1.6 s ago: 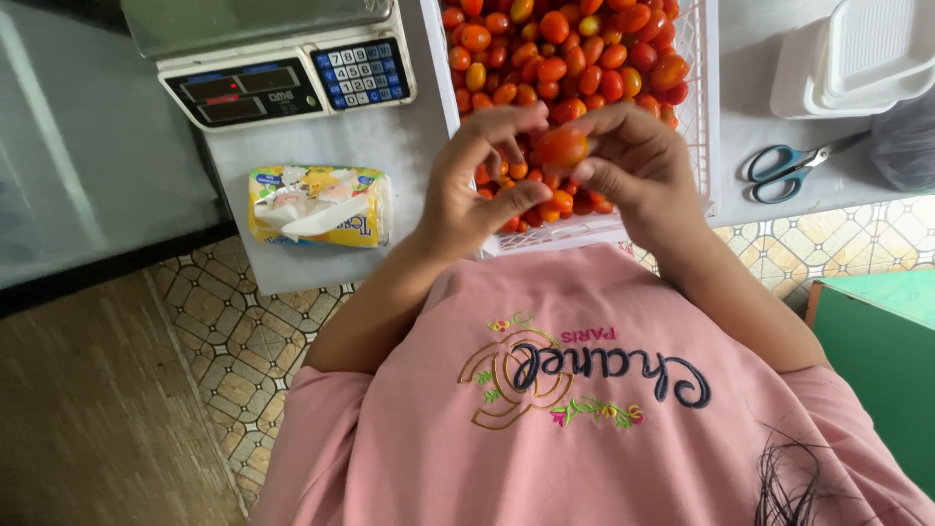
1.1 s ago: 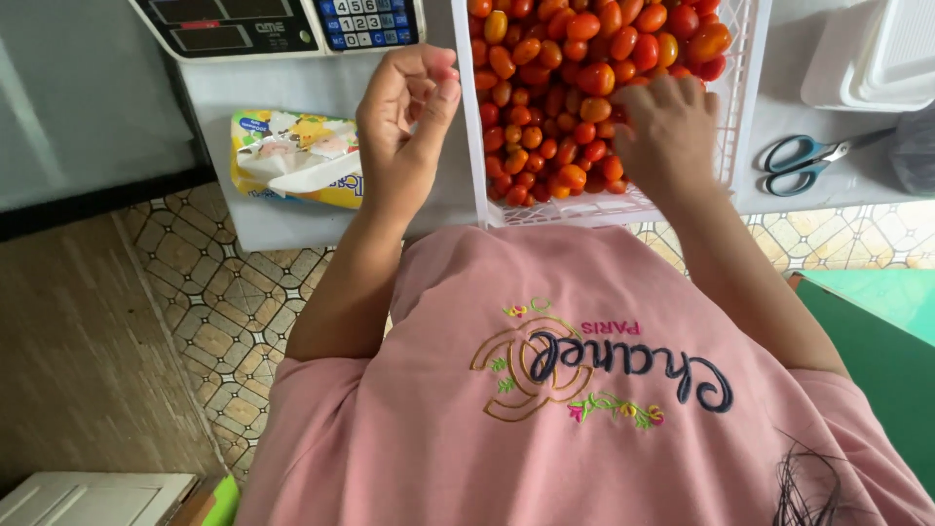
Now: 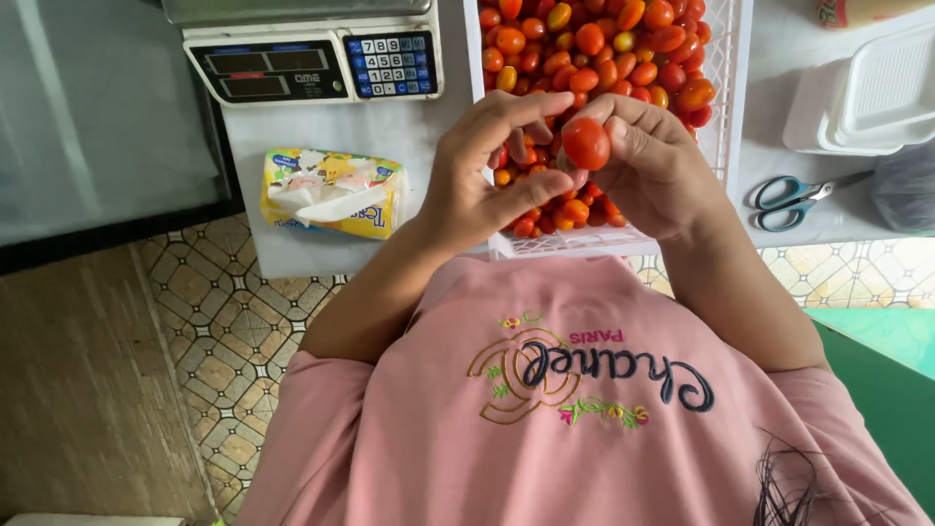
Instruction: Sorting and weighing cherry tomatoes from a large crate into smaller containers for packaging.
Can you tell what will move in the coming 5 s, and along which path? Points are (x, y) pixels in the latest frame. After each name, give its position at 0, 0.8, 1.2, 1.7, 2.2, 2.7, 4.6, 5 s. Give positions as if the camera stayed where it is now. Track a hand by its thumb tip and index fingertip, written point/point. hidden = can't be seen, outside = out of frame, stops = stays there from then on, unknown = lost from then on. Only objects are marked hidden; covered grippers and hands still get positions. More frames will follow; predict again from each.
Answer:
red cherry tomato: (586, 143) (563, 153) (553, 160) outside outside outside hidden hidden
left hand: (565, 178)/(560, 106) (550, 178)/(556, 128) (547, 190)/(550, 120) (361, 2)/outside outside outside unknown
right hand: (610, 131)/(578, 136) (564, 186)/(591, 108) (559, 181)/(573, 133) (596, 148)/(602, 119) (637, 158)/(638, 143) (645, 160)/(648, 144) (636, 144)/(639, 130) (512, 72)/(504, 56)

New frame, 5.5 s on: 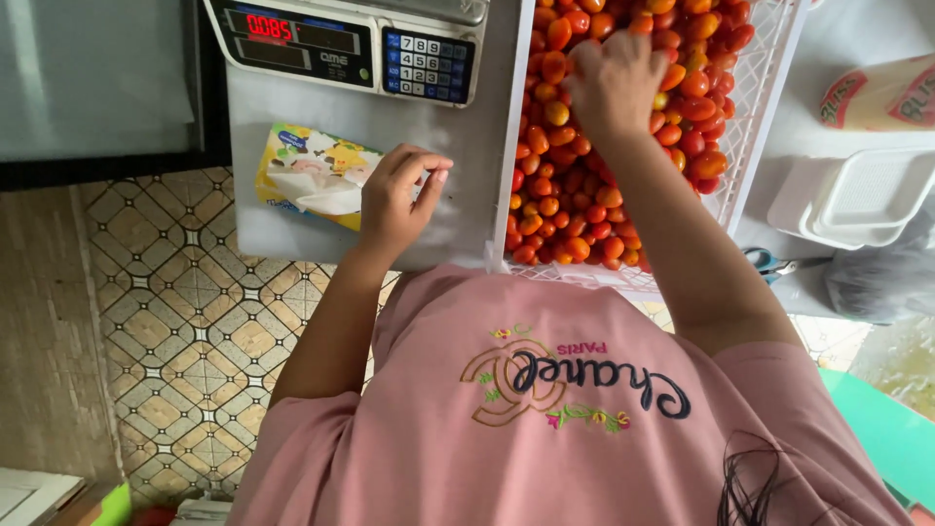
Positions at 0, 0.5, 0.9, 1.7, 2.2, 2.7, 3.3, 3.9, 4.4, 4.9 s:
red cherry tomato: hidden hidden hidden (647, 95) (708, 223) (685, 239) (646, 220) outside hidden hidden
left hand: (438, 169)/(447, 166) (442, 165)/(452, 164) (433, 170)/(443, 169) (486, 165)/(491, 149) (706, 265)/(734, 193) (687, 279)/(703, 214) (647, 234)/(668, 201) outside unknown
right hand: (579, 74)/(583, 53) (533, 115)/(547, 103) (560, 81)/(554, 82) (666, 104)/(634, 101) (724, 228)/(676, 212) (677, 256)/(695, 209) (665, 221)/(658, 194) (744, 172)/(745, 167) (719, 178)/(719, 172) (582, 151)/(577, 140)

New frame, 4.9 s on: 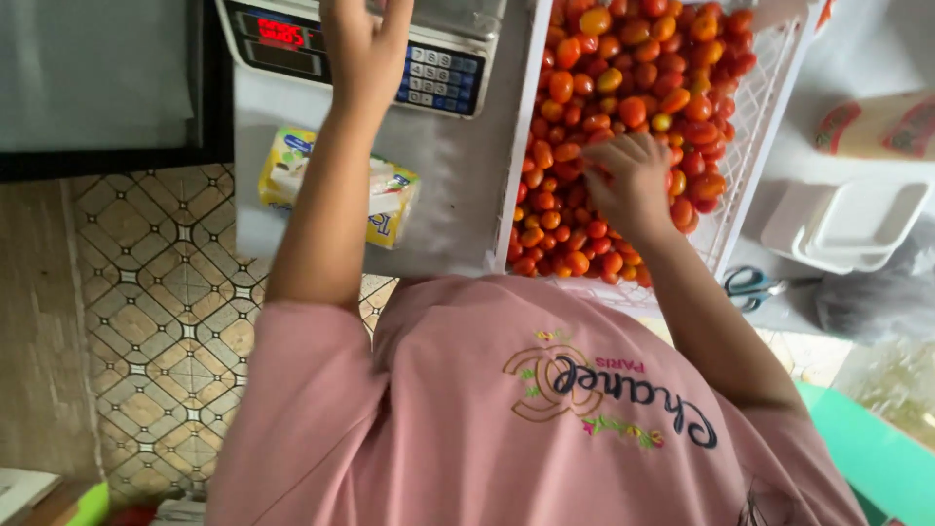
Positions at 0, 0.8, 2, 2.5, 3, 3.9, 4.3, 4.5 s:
glossy red cherry tomato: hidden hidden (665, 243) (646, 225) (543, 172) (544, 179) stops
dark red cherry tomato: hidden hidden hidden hidden hidden (648, 125) (651, 148) (648, 147)
left hand: (406, 3)/outside (424, 159)/(431, 148) (669, 266)/(691, 227) (651, 250)/(667, 211) (541, 182)/(554, 151) (542, 185)/(554, 160) (540, 186)/(549, 162) (538, 187)/(546, 162)
right hand: (586, 165)/(581, 154) (534, 144)/(538, 133) (668, 259)/(672, 211) (658, 243)/(671, 216) (540, 201)/(557, 200) (641, 139)/(636, 130) (625, 163)/(650, 137) (632, 157)/(646, 134)

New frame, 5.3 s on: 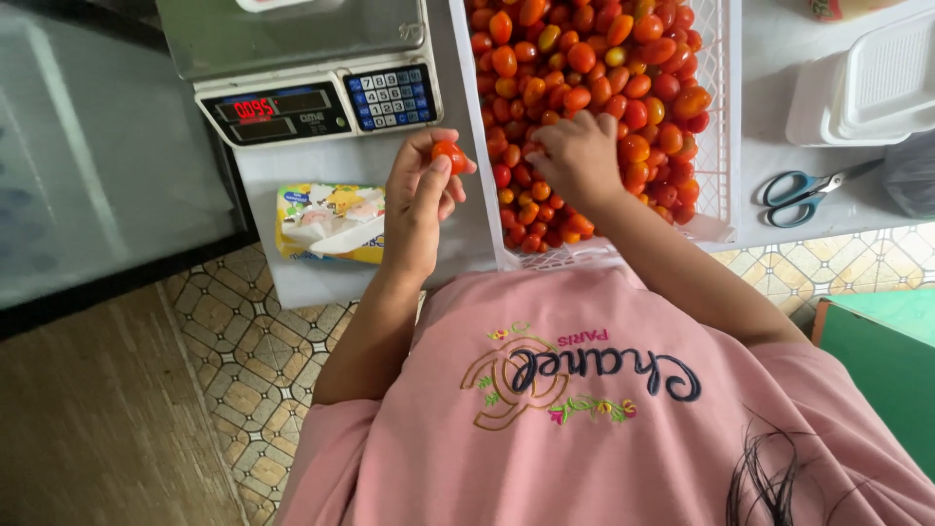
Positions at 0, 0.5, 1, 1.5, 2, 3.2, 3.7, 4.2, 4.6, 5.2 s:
glossy red cherry tomato: (449, 156) (481, 153) (476, 169) (554, 177) (544, 172) (505, 148) (428, 166) (473, 179) (510, 194) (503, 192)
oval red cherry tomato: hidden (670, 91) (690, 82) (618, 163) (602, 151) (551, 135) (435, 143) (489, 164) (518, 177) (519, 178)
orange-red cherry tomato: hidden hidden hidden hidden hidden hidden hidden (553, 144) (571, 161) (562, 181)
left hand: (442, 159)/(454, 140) (478, 154)/(489, 136) (471, 170)/(495, 160) (604, 177)/(610, 161) (597, 177)/(599, 150) (556, 150)/(552, 124) (423, 147)/(442, 126) (484, 154)/(486, 133) (518, 170)/(524, 161) (547, 187)/(563, 187)
right hand: (534, 157)/(543, 144) (691, 114)/(669, 92) (708, 109)/(689, 89) (625, 180)/(660, 140) (616, 180)/(620, 118) (573, 153)/(573, 117) (504, 160)/(522, 158) (551, 167)/(554, 125) (566, 188)/(581, 142) (576, 188)/(568, 167)

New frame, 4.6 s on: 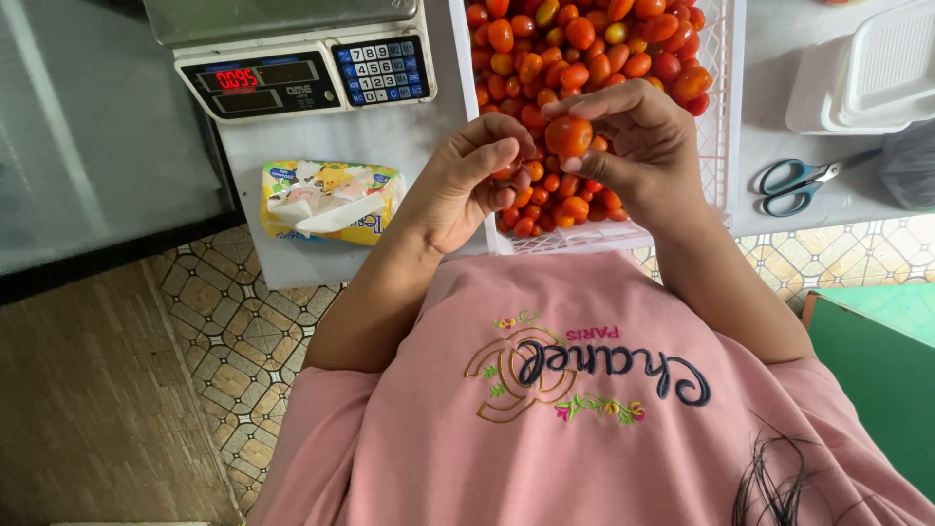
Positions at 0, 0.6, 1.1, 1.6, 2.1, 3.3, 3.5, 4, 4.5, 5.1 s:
oval red cherry tomato: (513, 153) (514, 153) (515, 152) (520, 161) (426, 77) hidden hidden outside outside outside
orange-red cherry tomato: (568, 136) (558, 156) (580, 135) (569, 146) (451, 55) outside stops
left hand: (513, 146)/(520, 136) (543, 161)/(559, 163) (565, 171)/(560, 99) (574, 179)/(566, 108) (457, 62)/(441, 20) outside outside outside outside outside
right hand: (562, 164)/(579, 115) (572, 163)/(565, 141) (583, 164)/(594, 112) (563, 170)/(591, 130) (583, 104)/(606, 73) (580, 62)/(581, 44) (580, 67)/(579, 46) (573, 71)/(574, 51) stops

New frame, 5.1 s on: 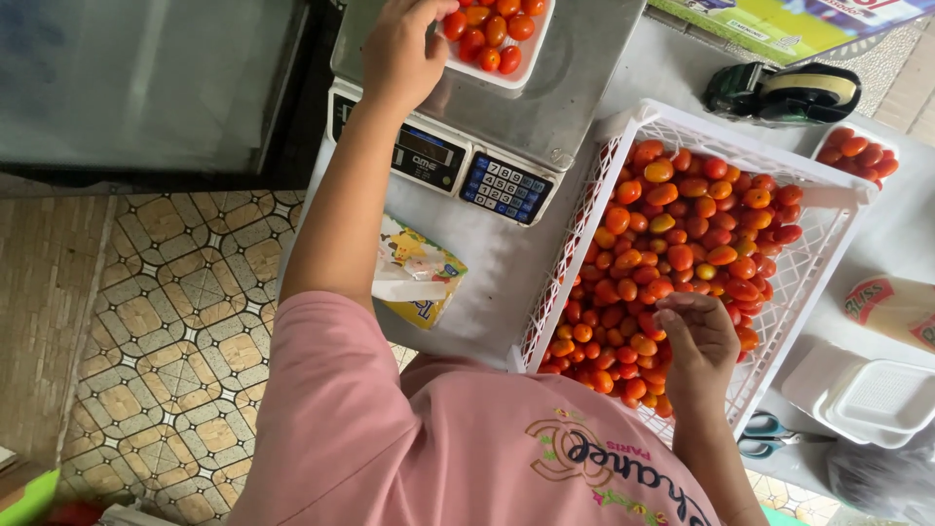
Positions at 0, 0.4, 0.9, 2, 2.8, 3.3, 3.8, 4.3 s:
plump red cherry tomato: hidden hidden hidden hidden (686, 389) (701, 406) (693, 406) (701, 401)
left hand: (432, 36)/(452, 8) (433, 52)/(432, 52) (509, 239)/(526, 242) (548, 294)/(562, 292) (677, 413)/(693, 377) (696, 442)/(715, 387) (702, 439)/(693, 391) (696, 421)/(717, 387)
right hand: (665, 310)/(672, 298) (694, 312)/(705, 310) (601, 280)/(591, 282) (595, 287)/(610, 280) (747, 420)/(711, 395) (704, 424)/(714, 389) (690, 425)/(711, 383) (711, 417)/(704, 377)

